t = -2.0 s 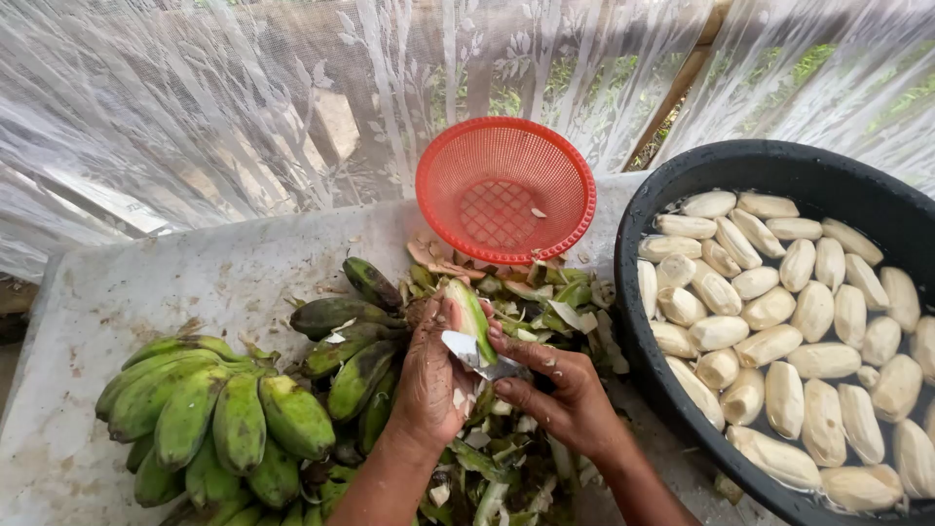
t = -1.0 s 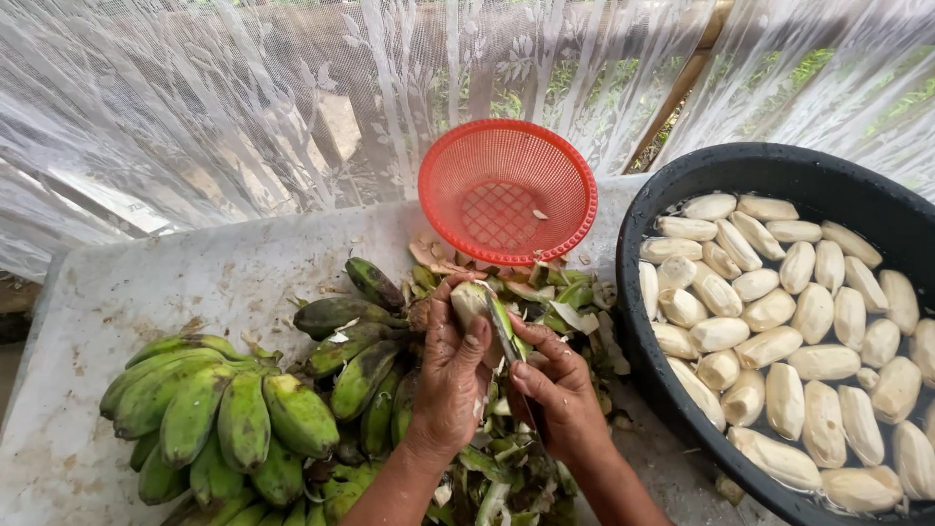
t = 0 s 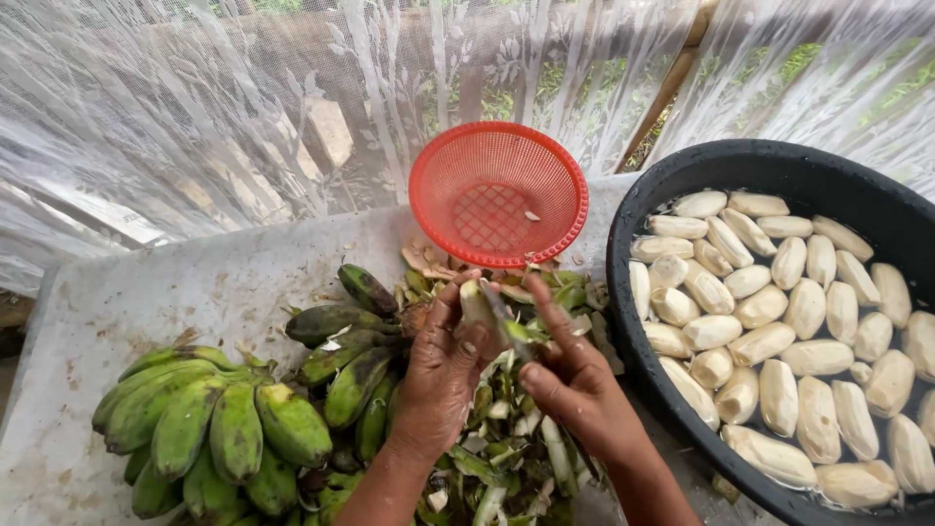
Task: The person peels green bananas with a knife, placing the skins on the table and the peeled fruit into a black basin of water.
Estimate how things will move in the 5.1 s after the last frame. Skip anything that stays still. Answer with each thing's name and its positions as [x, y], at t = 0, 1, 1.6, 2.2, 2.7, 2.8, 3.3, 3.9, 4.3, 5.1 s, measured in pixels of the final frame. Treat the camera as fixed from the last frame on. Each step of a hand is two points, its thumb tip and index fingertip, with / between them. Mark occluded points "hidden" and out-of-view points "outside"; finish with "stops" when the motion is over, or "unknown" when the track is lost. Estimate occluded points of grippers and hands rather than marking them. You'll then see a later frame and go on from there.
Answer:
partly peeled green banana: [482, 314] [493, 325] [479, 312] [483, 312] [481, 318] [444, 304] [463, 311] [472, 317] [477, 315] [483, 322]
kitchen knife: [523, 345] [557, 341] [495, 348] [516, 357] [531, 348] [552, 350] [491, 366] [510, 351] [510, 357] [526, 356]
left hand: [473, 327]/[474, 276] [485, 325]/[493, 288] [461, 319]/[469, 272] [482, 325]/[479, 275] [457, 313]/[470, 280] [416, 294]/[444, 270] [429, 302]/[455, 277] [445, 307]/[464, 283] [447, 309]/[461, 270] [473, 324]/[467, 278]
right hand: [524, 372]/[535, 283] [578, 337]/[532, 318] [498, 380]/[498, 300] [519, 355]/[504, 315] [553, 348]/[521, 337] [577, 355]/[543, 343] [497, 397]/[513, 313] [515, 377]/[515, 327] [526, 382]/[522, 323] [543, 362]/[524, 331]

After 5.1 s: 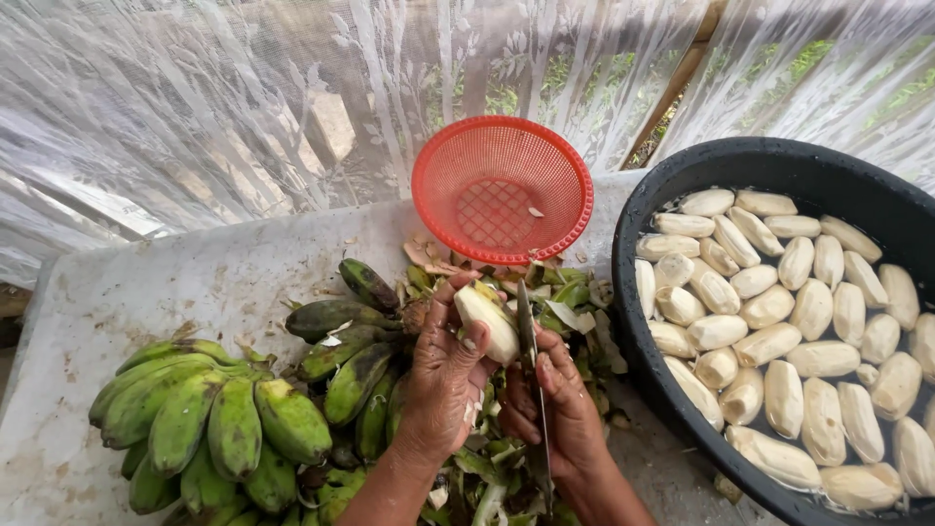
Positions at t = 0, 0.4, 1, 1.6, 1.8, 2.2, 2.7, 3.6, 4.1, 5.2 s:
partly peeled green banana: [488, 321] [482, 313] [504, 323] [507, 332] [508, 338] [492, 334] [464, 311] [494, 328] [473, 326] [502, 341]
kitchen knife: [530, 357] [561, 329] [514, 350] [541, 336] [562, 348] [569, 349] [507, 365] [553, 337] stops
left hand: [478, 324]/[472, 276] [454, 312]/[466, 267] [516, 357]/[507, 291] [529, 364]/[518, 302] [523, 378]/[527, 305] [485, 340]/[500, 296] [450, 306]/[466, 279] [483, 323]/[488, 283] [467, 315]/[472, 286] [503, 345]/[508, 308]
right hand: [548, 363]/[529, 331] [565, 338]/[548, 309] [530, 381]/[524, 307] [555, 347]/[541, 319] [585, 351]/[550, 331] [596, 368]/[551, 329] [517, 403]/[523, 331] [571, 362]/[538, 337] [561, 368]/[550, 308] [576, 340]/[533, 330]

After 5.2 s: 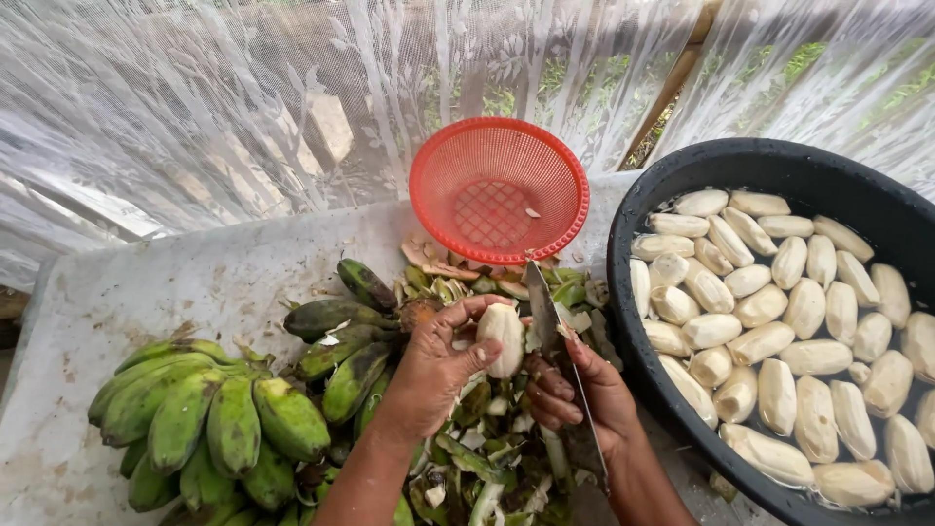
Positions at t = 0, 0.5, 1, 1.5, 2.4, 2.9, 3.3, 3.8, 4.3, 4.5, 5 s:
partly peeled green banana: [500, 339] [435, 298] [469, 315] [478, 321] [475, 332] [477, 339] [461, 330] stops
kitchen knife: [554, 335] [567, 351] [485, 373] [493, 363] [485, 372] [539, 345] [529, 327] [468, 395] [476, 375] [475, 382] [575, 321]
left hand: [500, 342]/[506, 307] [410, 284]/[430, 266] [446, 301]/[464, 274] [456, 306]/[479, 284] [448, 305]/[483, 291] [456, 306]/[493, 294] [428, 292]/[482, 288] [439, 304]/[476, 289] [449, 308]/[487, 295] [445, 308]/[483, 294] [447, 296]/[496, 295]
right hand: [573, 338]/[531, 329] [584, 372]/[556, 341] [494, 406]/[513, 317] [507, 394]/[505, 343] [492, 400]/[492, 330] [560, 354]/[522, 348] [534, 356]/[547, 310] [475, 426]/[475, 333] [487, 405]/[483, 320] [485, 408]/[484, 313] [599, 326]/[560, 300]

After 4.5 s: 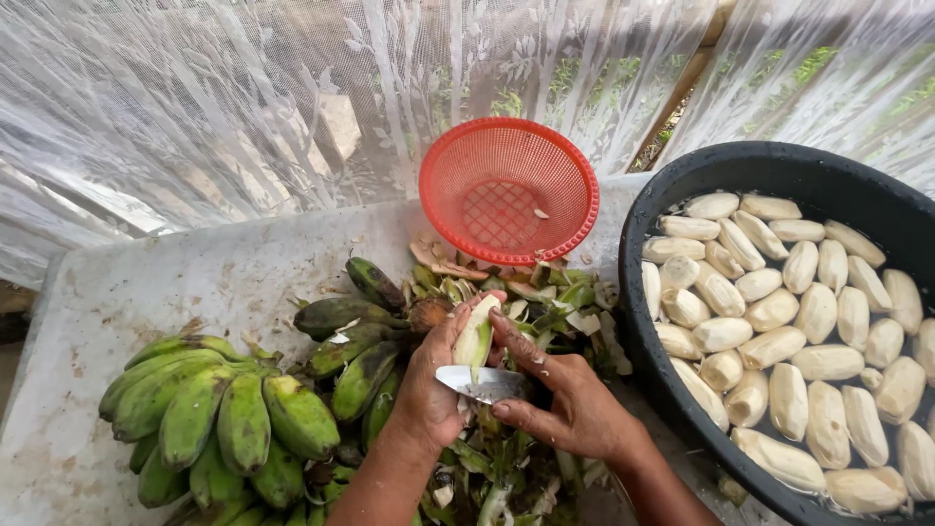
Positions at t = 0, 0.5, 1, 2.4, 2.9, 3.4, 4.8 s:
partly peeled green banana: [475, 336] [475, 336] [456, 330] [450, 327] [461, 338] [461, 330] [448, 333]
kitchen knife: [486, 384] [587, 325] [555, 344] [471, 369] [506, 324] [513, 316] [469, 397]
left hand: [455, 309]/[493, 295] [459, 297]/[507, 297] [441, 298]/[481, 281] [434, 299]/[461, 281] [450, 304]/[477, 288] [449, 308]/[472, 285] [441, 298]/[463, 281]
right hand: [496, 410]/[496, 314] [611, 330]/[571, 303] [565, 393]/[532, 351] [486, 389]/[493, 368] [514, 344]/[516, 351] [523, 339]/[517, 334] [485, 416]/[489, 398]

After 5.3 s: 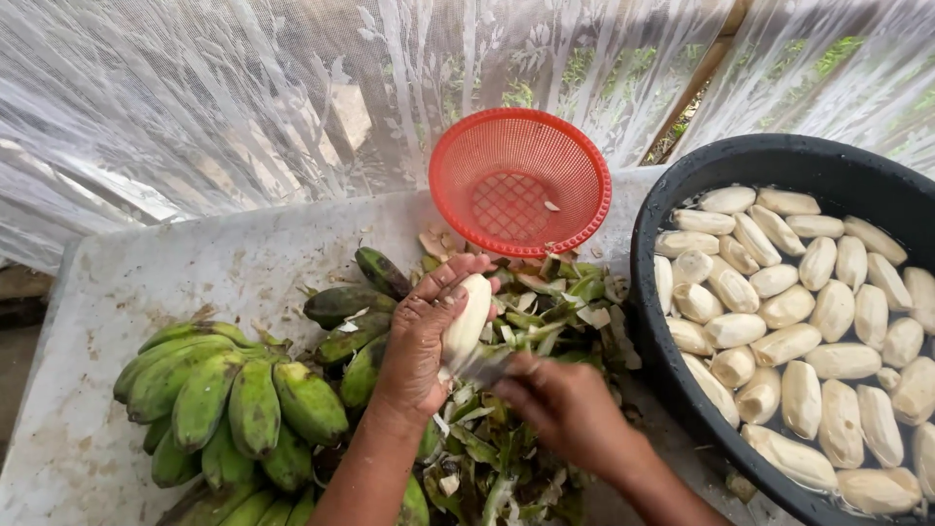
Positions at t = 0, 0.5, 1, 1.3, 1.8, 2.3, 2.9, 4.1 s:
partly peeled green banana: [465, 321] [479, 306] [481, 306] [481, 312] [479, 307] [474, 316] stops
kitchen knife: [489, 368] [510, 343] [481, 359] [527, 297] [515, 312] [528, 294] [522, 299] [517, 306]
left hand: [464, 297]/[472, 257] [438, 284]/[480, 273] [454, 287]/[486, 260] [458, 295]/[484, 267] [455, 293]/[483, 265] [442, 289]/[483, 274] [460, 306]/[473, 261] [461, 306]/[474, 263]
right hand: [500, 387]/[499, 379] [523, 364]/[523, 357] [495, 379]/[500, 354] [539, 325]/[536, 318] [521, 333]/[523, 326] [537, 316]/[543, 305] [532, 321]/[535, 308] [523, 324]/[528, 311]

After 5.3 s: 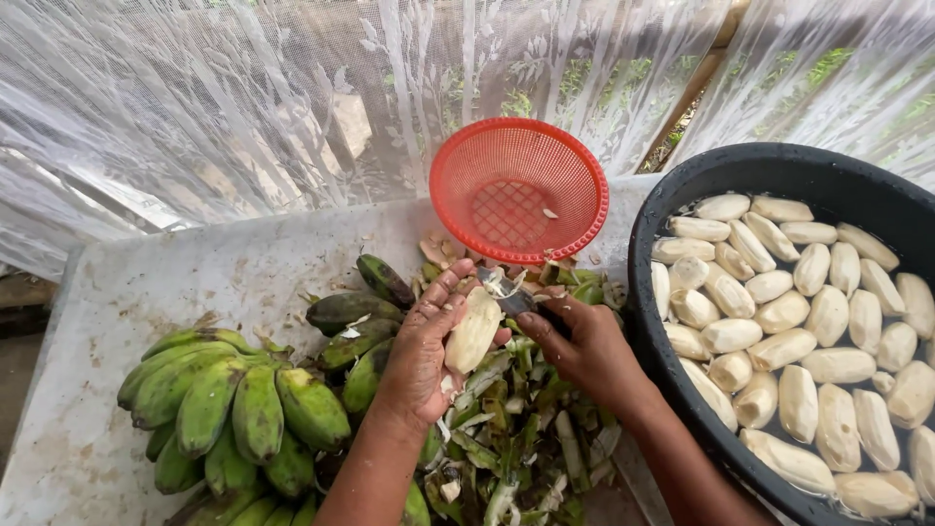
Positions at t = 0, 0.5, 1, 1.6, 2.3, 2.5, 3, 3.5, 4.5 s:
kitchen knife: [513, 300] [516, 317] [497, 372] [501, 344] [474, 384] [487, 356] [484, 375] [530, 321] [513, 350]
left hand: [460, 296]/[472, 262] [469, 302]/[463, 263] [451, 298]/[458, 263] [459, 295]/[479, 284] [443, 293]/[457, 275] [438, 291]/[454, 275] [438, 289]/[455, 277] [445, 289]/[477, 297] [465, 297]/[478, 292]
right hand: [521, 319]/[530, 322] [523, 335]/[526, 340] [511, 384]/[500, 379] [507, 369]/[508, 357] [489, 400]/[490, 375] [499, 378]/[510, 362] [496, 392]/[496, 377] [543, 343]/[545, 353] [519, 367]/[512, 348]

